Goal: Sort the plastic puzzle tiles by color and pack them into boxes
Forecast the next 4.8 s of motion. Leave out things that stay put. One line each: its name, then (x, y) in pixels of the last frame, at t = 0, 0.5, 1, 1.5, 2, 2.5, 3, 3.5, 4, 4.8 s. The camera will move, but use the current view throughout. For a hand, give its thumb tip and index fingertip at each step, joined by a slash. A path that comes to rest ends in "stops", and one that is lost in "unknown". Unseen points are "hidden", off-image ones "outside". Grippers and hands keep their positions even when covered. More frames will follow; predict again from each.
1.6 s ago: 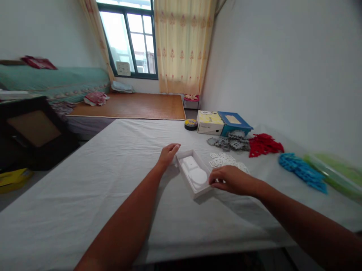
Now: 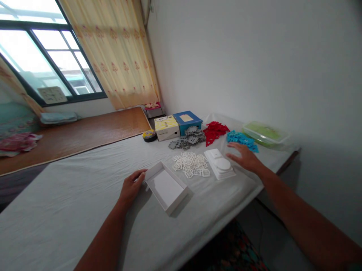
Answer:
bunch of blue puzzle tiles: (238, 139) (232, 138) (231, 139) (229, 138) (232, 138) (208, 133) (167, 187) stops
right hand: (229, 154)/(227, 146) (227, 144)/(228, 130) (232, 144)/(227, 134) (231, 142)/(225, 134) (236, 139)/(228, 133) (208, 139)/(203, 129) (161, 176)/(155, 168) (166, 176)/(159, 176) (164, 181)/(158, 179) (232, 144)/(236, 132)

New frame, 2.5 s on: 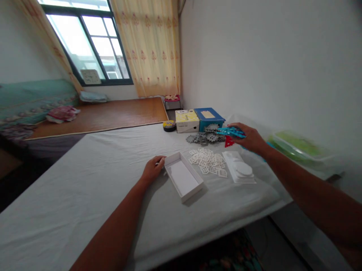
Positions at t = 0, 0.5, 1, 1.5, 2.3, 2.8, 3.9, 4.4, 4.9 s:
bunch of blue puzzle tiles: (231, 132) (182, 177) (182, 177) (182, 177) (182, 177) (182, 177) (182, 177) (182, 177) hidden
bunch of blue puzzle tiles: hidden (266, 155) (266, 155) (266, 155) (266, 155) (261, 148) (259, 133) (185, 153) (186, 174)
right hand: (231, 138)/(227, 128) (179, 165)/(174, 156) (183, 166)/(177, 164) (181, 170)/(175, 167) (254, 149)/(261, 138) (251, 151)/(255, 142) (252, 135)/(255, 132) (178, 153)/(180, 153) (184, 149)/(181, 146)

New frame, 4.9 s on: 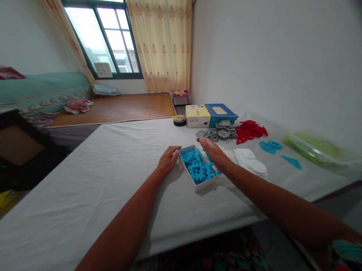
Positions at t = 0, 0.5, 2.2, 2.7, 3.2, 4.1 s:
bunch of blue puzzle tiles: (271, 147) (271, 147) (267, 141) (267, 143) (274, 141) (192, 154)
right hand: (200, 141)/(195, 139) (212, 165)/(209, 162) (261, 145)/(266, 136) (262, 146)/(266, 139) (266, 144)/(274, 140) (194, 145)/(191, 143)

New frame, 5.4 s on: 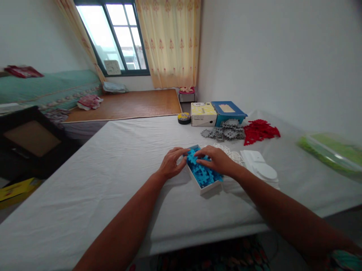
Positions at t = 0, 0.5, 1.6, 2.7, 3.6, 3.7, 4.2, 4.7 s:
small white box: (204, 172) (205, 170) (206, 168) (205, 170) (197, 178) (197, 178) (197, 178) (198, 174)
white molded plastic insert: (260, 168) (260, 168) (260, 168) (260, 168) (201, 164) (199, 164) (199, 163) (202, 162)
bunch of blue puzzle tiles: (198, 163) (205, 164) (205, 164) (205, 164) hidden hidden hidden hidden
left hand: (186, 159)/(191, 151) (190, 160)/(195, 158) (194, 162)/(198, 162) (200, 166)/(205, 166) (174, 145)/(180, 146) (173, 145)/(180, 146) (177, 146)/(183, 148) (177, 146)/(182, 148)
right hand: (197, 162)/(194, 157) (205, 155)/(202, 153) (213, 159)/(210, 158) (232, 150)/(229, 149) (211, 171)/(205, 162) (203, 170)/(198, 162) (202, 169)/(197, 162) (205, 182)/(215, 151)

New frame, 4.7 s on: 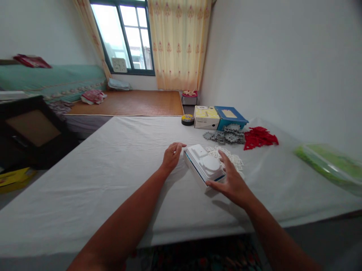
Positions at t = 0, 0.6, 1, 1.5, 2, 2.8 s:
small white box: (201, 172) (199, 169) (253, 155) (298, 168) (310, 173) (310, 173)
white molded plastic insert: (205, 161) (204, 159) (261, 147) (305, 161) (314, 163) (314, 163)
left hand: (181, 144)/(186, 147) (180, 144)/(183, 145) (180, 144)/(182, 146) (183, 147)/(185, 149) (187, 150)/(190, 152) (188, 152)/(192, 155)
right hand: (207, 180)/(218, 151) (207, 184)/(225, 157) (263, 171)/(291, 148) (308, 178)/(338, 163) (275, 166)/(275, 151) (212, 130)/(210, 121)

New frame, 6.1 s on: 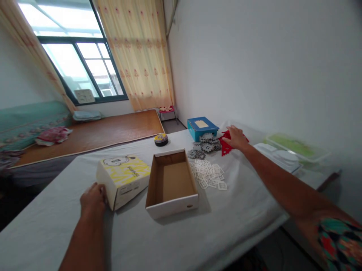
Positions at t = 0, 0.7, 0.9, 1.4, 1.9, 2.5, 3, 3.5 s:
bunch of red puzzle tiles: (229, 140) (229, 141) (230, 141) (234, 138) (232, 121) (168, 181) stops
right hand: (223, 137)/(226, 127) (225, 139)/(227, 132) (228, 141)/(229, 133) (235, 137)/(237, 132) (230, 125)/(231, 119) (172, 165)/(165, 155) (233, 146)/(231, 133) (230, 148)/(226, 138)

